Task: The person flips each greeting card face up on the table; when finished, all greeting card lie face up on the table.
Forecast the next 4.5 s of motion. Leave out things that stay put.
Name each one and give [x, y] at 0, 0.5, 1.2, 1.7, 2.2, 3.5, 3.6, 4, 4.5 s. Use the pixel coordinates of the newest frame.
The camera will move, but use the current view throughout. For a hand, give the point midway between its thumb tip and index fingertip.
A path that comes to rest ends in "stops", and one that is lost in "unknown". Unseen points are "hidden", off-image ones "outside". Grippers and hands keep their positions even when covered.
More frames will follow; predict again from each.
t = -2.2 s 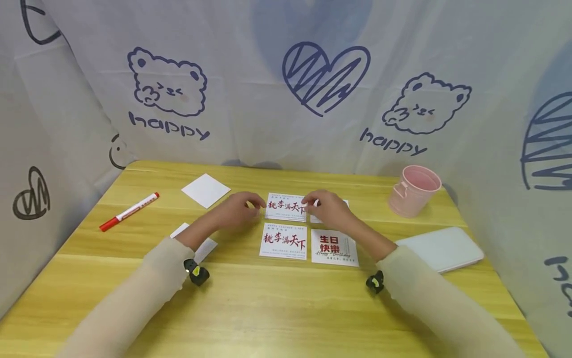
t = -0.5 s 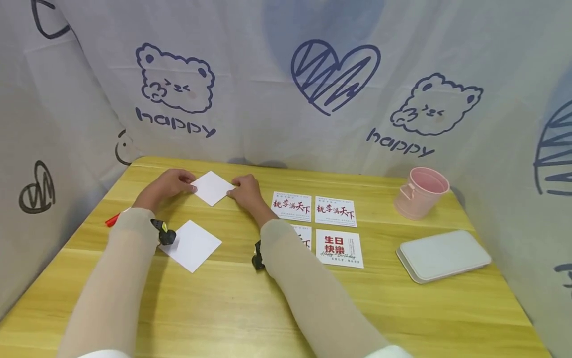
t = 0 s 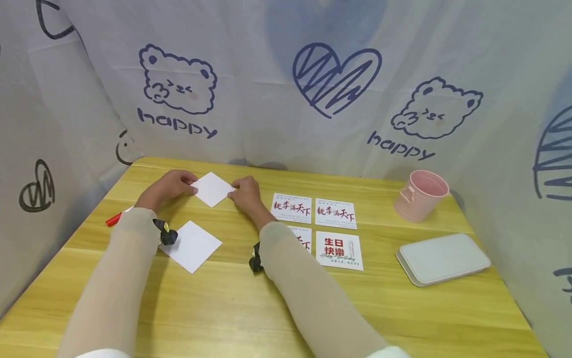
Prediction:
dark floral greeting card with white back: [212, 189] [210, 187] [210, 184] [230, 195] [268, 216] [300, 208] [299, 208] [294, 245] [296, 238]
left hand: [200, 186] [199, 183] [199, 178] [218, 184] [252, 201] [279, 206] [277, 204] [288, 213] [285, 215]
right hand: [231, 189] [231, 188] [231, 184] [249, 198] [285, 225] [324, 205] [325, 205] [313, 221] [312, 217]

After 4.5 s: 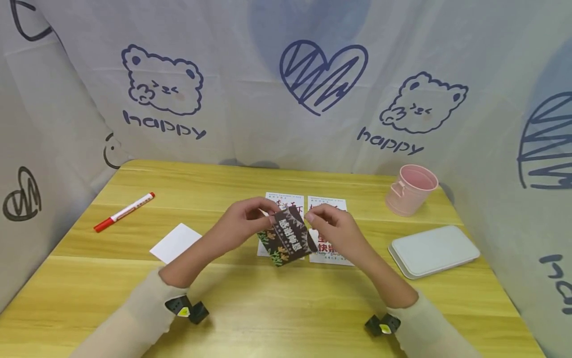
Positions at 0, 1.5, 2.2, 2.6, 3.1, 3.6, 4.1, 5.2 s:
dark floral greeting card with white back: [287, 237] [271, 214] [240, 197] [236, 197] stops
left hand: [276, 214] [254, 196] [225, 181] [225, 183] [225, 188] [225, 189] [220, 187] [183, 225]
right hand: [303, 215] [292, 197] [258, 183] [256, 186] [255, 191] [255, 192] [253, 184] [206, 238]

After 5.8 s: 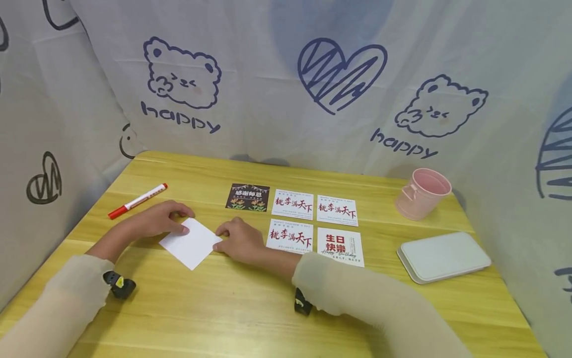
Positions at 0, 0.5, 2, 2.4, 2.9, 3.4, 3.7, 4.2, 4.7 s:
white greeting card with red calligraphy: [190, 244] [191, 243] [196, 251] [197, 252] [202, 252] [247, 246] [279, 236] [295, 233] [308, 219]
left hand: [196, 221] [195, 227] [197, 234] [202, 234] [209, 232] [246, 225] [273, 215] [287, 204] [301, 216]
right hand: [216, 238] [216, 235] [219, 235] [220, 235] [225, 234] [265, 228] [296, 223] [312, 221] [319, 206]

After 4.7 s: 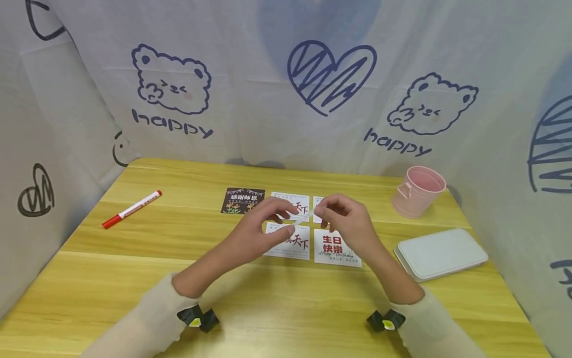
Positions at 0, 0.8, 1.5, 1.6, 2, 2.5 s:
white greeting card with red calligraphy: [302, 222] [297, 203] [251, 231] [242, 234] [235, 234] [236, 235]
left hand: [294, 219] [271, 195] [236, 207] [230, 211] [222, 215] [224, 218]
right hand: [313, 209] [318, 197] [271, 218] [264, 221] [254, 221] [255, 223]

